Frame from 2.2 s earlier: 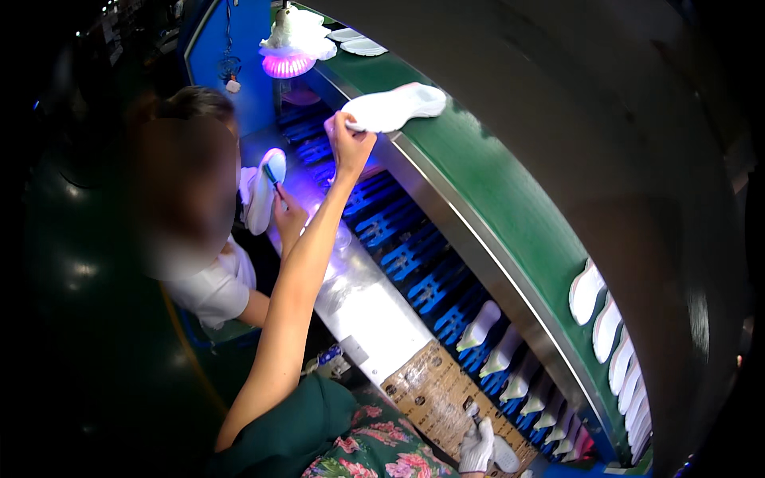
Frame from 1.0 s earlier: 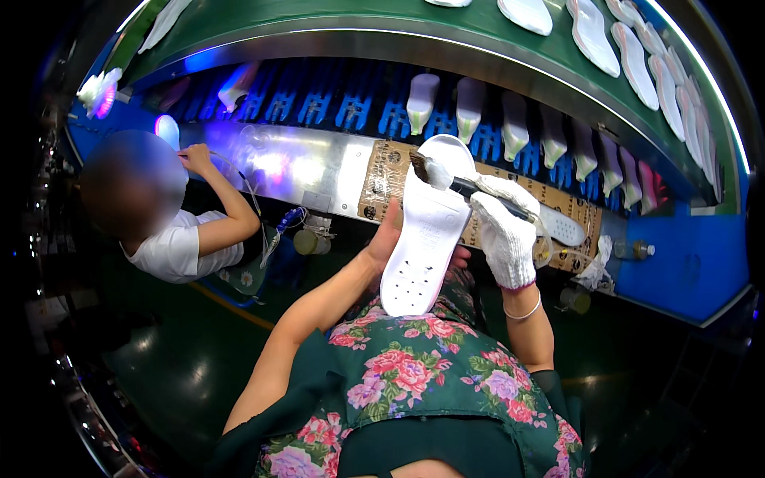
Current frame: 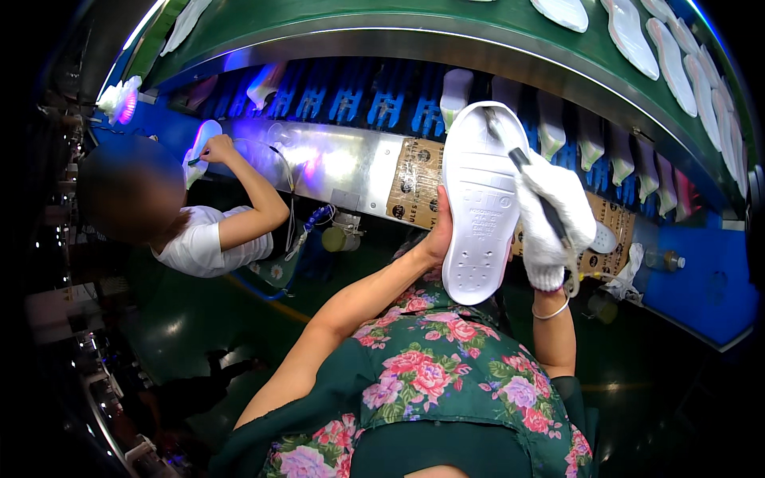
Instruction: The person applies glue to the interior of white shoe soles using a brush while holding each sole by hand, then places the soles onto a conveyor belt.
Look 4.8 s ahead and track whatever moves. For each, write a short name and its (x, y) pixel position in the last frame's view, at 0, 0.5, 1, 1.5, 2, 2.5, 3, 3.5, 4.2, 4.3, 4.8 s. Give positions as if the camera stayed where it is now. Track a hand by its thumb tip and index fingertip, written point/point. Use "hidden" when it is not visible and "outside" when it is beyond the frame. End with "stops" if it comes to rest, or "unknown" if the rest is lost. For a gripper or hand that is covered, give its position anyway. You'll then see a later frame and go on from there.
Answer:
white shoe sole: (482, 203) (462, 187) (432, 170) (413, 144) (413, 139) (449, 138) (487, 173) (479, 197) (464, 171) (463, 175) (462, 192)
black glue brush with hose: (521, 163) (447, 210) (466, 233) (425, 239) (435, 221) (429, 233) (422, 240) (437, 240) (514, 200) (518, 198) (495, 226)
left hand: (428, 181)/(500, 184) (409, 174)/(470, 170) (378, 158)/(458, 157) (362, 141)/(456, 166) (362, 123)/(450, 139) (394, 98)/(482, 115) (485, 122)/(504, 160) (521, 173)/(503, 174) (454, 148)/(487, 176) (458, 163)/(481, 173) (399, 172)/(456, 180)
right hand: (513, 190)/(519, 174) (464, 234)/(455, 211) (455, 243)/(449, 225) (430, 264)/(419, 251) (434, 259)/(426, 244) (430, 264)/(422, 251) (430, 268)/(423, 256) (446, 256)/(441, 243) (515, 211)/(519, 196) (516, 207)/(521, 192) (489, 243)/(494, 228)

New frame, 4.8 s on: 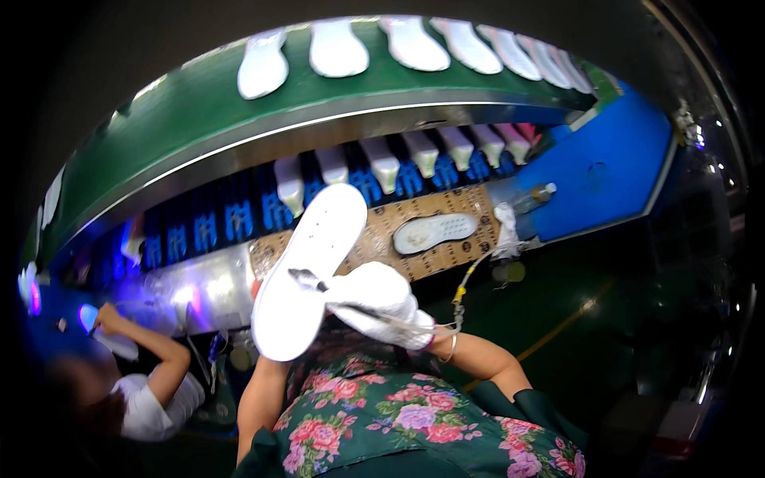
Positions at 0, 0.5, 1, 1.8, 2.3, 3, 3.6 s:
white shoe sole: (308, 270) (307, 262) (334, 249) (307, 233) (289, 230) (267, 223) (268, 227)
black glue brush with hose: (332, 292) (320, 269) (301, 247) (296, 262) (307, 258) (303, 296) (310, 310)
left hand: (249, 281)/(299, 262) (269, 280)/(326, 243) (303, 281)/(349, 253) (279, 258)/(332, 226) (255, 256)/(317, 217) (231, 255)/(299, 213) (224, 249)/(301, 234)
right hand: (338, 307)/(330, 295) (339, 291)/(325, 277) (317, 278)/(306, 260) (320, 289)/(313, 261) (319, 288)/(310, 273) (317, 319)/(307, 312) (326, 330)/(315, 322)

